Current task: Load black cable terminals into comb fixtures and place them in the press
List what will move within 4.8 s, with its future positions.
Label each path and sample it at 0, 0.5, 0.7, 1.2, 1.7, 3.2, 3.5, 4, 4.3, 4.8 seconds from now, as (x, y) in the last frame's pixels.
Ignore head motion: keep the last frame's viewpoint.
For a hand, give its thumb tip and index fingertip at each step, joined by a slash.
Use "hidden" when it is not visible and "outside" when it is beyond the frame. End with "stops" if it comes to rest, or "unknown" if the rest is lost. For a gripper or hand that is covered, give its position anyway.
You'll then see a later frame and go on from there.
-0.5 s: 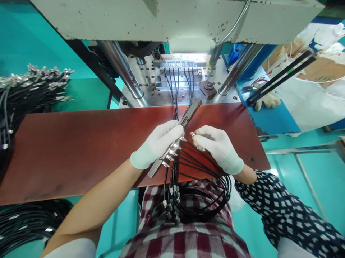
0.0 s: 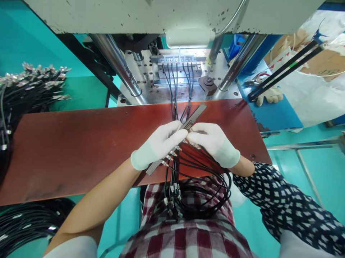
bunch of black cables with metal terminals: (209, 172) (212, 172) (213, 173) (215, 175) (212, 172) (209, 169) (207, 171) (205, 173) (204, 175) (202, 178)
right hand: (189, 137)/(195, 142) (205, 127)/(195, 139) (214, 120)/(199, 132) (194, 131)/(199, 143) (195, 133)/(193, 140) (198, 132)/(200, 137) (194, 137)/(196, 136) (191, 139)/(194, 138) (189, 140)/(192, 143) (184, 147)/(187, 149)

